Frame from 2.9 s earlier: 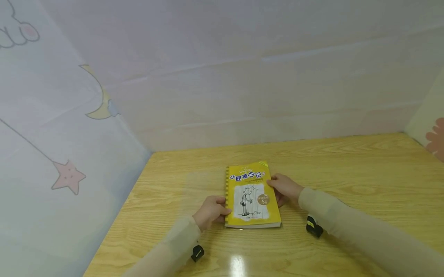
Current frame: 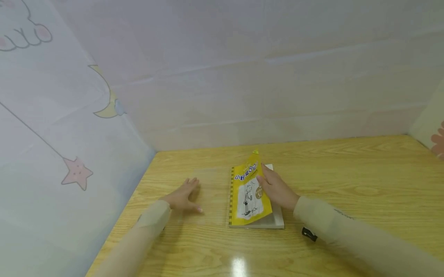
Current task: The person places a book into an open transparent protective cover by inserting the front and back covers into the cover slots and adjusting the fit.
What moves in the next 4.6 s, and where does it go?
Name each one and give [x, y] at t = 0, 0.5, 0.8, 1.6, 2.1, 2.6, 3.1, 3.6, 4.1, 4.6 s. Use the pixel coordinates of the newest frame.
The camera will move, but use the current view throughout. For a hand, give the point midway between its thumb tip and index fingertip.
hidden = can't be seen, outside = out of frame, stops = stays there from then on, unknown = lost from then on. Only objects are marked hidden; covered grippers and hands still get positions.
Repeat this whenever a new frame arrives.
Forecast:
transparent plastic book cover: [218, 197] [218, 197] [218, 197] [218, 197] [218, 197] [218, 197] [218, 197] [218, 197] [199, 196] [200, 196]

